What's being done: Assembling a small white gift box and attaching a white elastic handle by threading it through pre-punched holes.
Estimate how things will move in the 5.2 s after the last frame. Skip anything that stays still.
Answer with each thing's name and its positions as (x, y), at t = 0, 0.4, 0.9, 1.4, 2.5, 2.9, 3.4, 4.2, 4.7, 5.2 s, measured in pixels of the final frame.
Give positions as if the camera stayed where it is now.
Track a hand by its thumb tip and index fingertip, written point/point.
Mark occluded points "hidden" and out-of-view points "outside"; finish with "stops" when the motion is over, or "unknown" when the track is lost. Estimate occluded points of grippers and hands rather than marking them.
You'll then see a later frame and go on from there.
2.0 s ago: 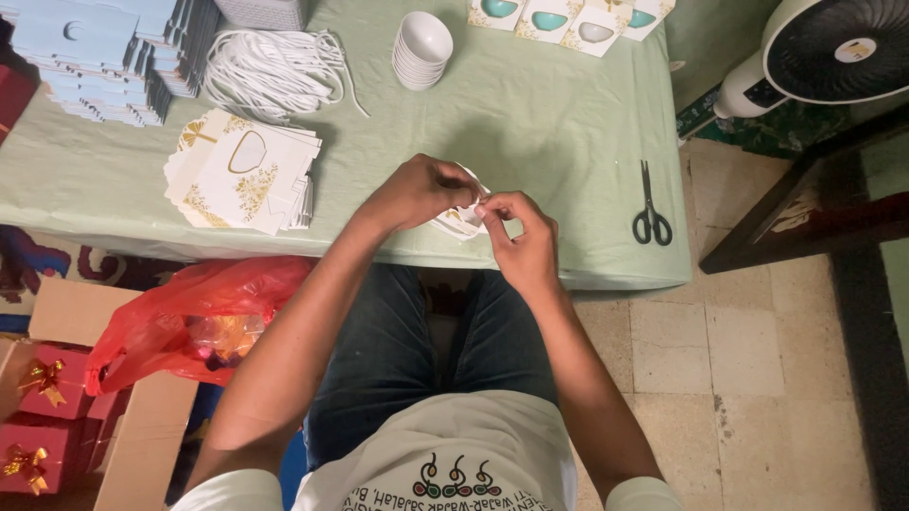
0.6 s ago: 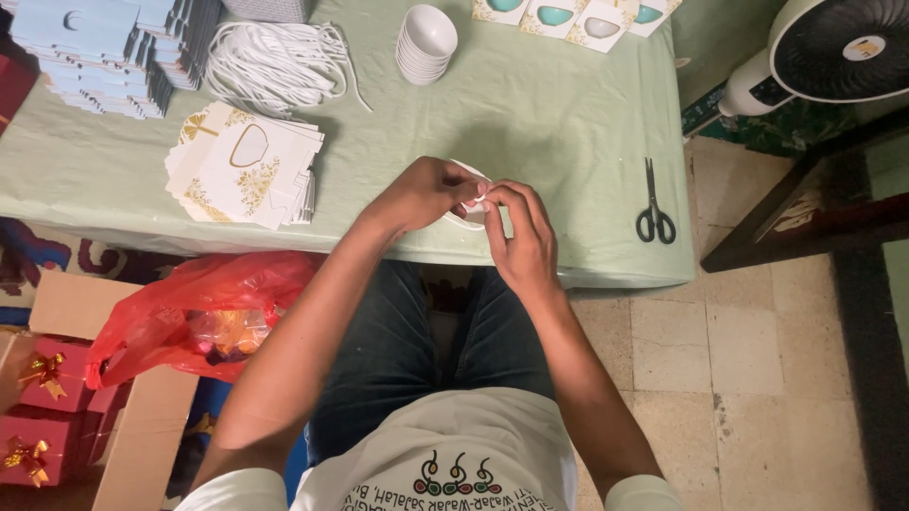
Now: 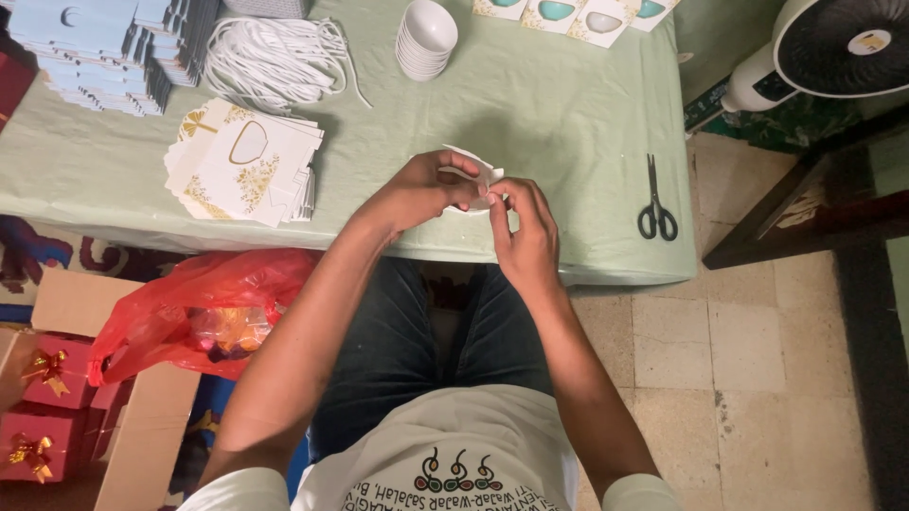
small white gift box with gold pattern: (469, 182) (468, 177) (467, 177) (467, 177) (464, 174) (456, 168) (454, 166) (459, 166) stops
left hand: (484, 193)/(480, 175) (484, 198)/(475, 179) (484, 192)/(476, 181) (476, 191)/(477, 181) (479, 191)/(475, 177) (486, 196)/(477, 182) (478, 196)/(474, 180) (474, 193)/(481, 194) (475, 196)/(474, 191) (477, 195)/(475, 184)
right hand: (495, 194)/(492, 191) (491, 194)/(491, 192) (490, 190)/(486, 185) (492, 191)/(483, 189) (489, 190)/(489, 183) (489, 187)/(494, 184) (489, 194)/(511, 190) (487, 187)/(514, 180) (490, 189)/(502, 183) (485, 196)/(484, 180)

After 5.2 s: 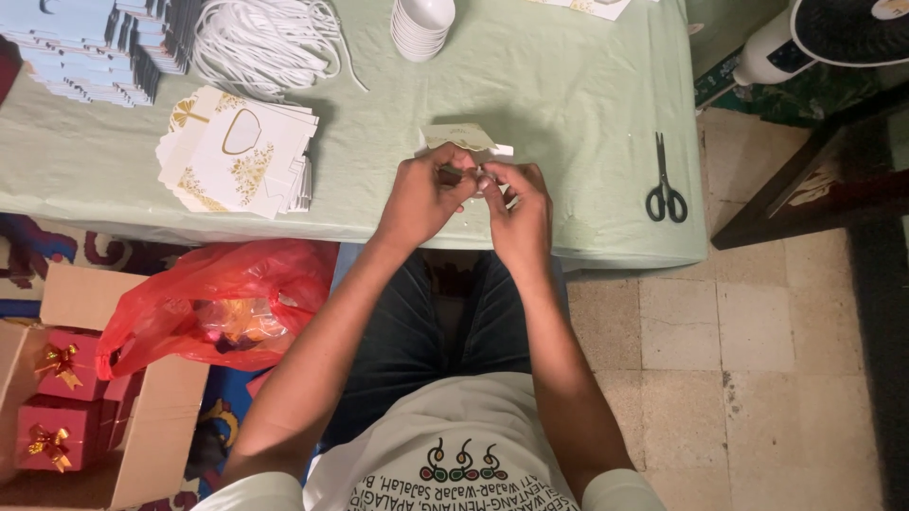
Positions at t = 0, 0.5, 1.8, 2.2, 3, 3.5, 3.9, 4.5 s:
left hand: (477, 180)/(475, 169) (468, 177)/(467, 170) (478, 191)/(478, 181) (475, 194)/(475, 185) (472, 196)/(470, 180) (468, 184)/(473, 174) (459, 173)/(460, 177) (453, 161)/(458, 161)
right hand: (486, 181)/(485, 164) (491, 179)/(489, 177) (497, 182)/(498, 183) (497, 179)/(498, 182) (493, 181)/(494, 181) (499, 176)/(499, 175) (498, 177)/(499, 180) (536, 162)/(545, 138)

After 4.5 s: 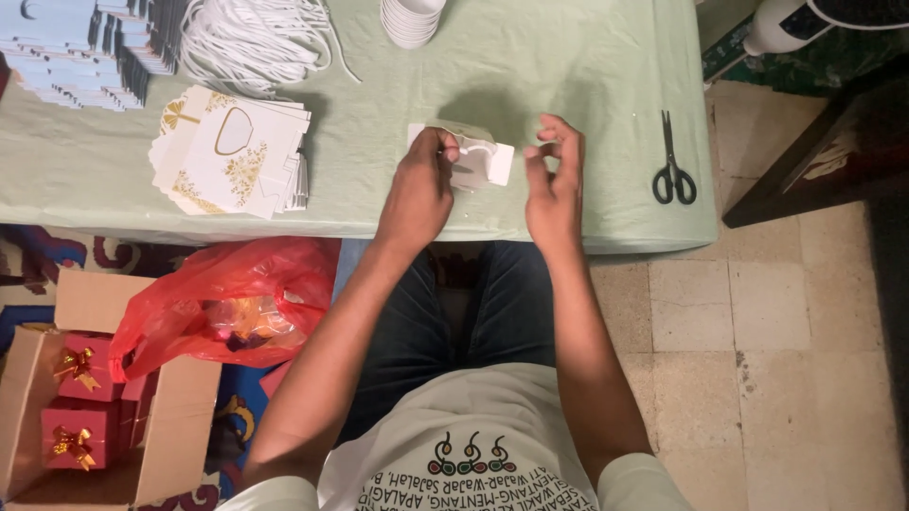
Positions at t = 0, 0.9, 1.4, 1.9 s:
small white gift box with gold pattern: (467, 155) (468, 143) (473, 130) (476, 128)
white elastic handle cord: (476, 149) (485, 168) (472, 174) (483, 183)
left hand: (447, 152)/(452, 151) (449, 137)/(454, 130) (454, 122)/(461, 109) (455, 120)/(463, 103)
right hand: (533, 149)/(542, 123) (518, 159)/(513, 161) (508, 151)/(498, 145) (517, 153)/(515, 160)

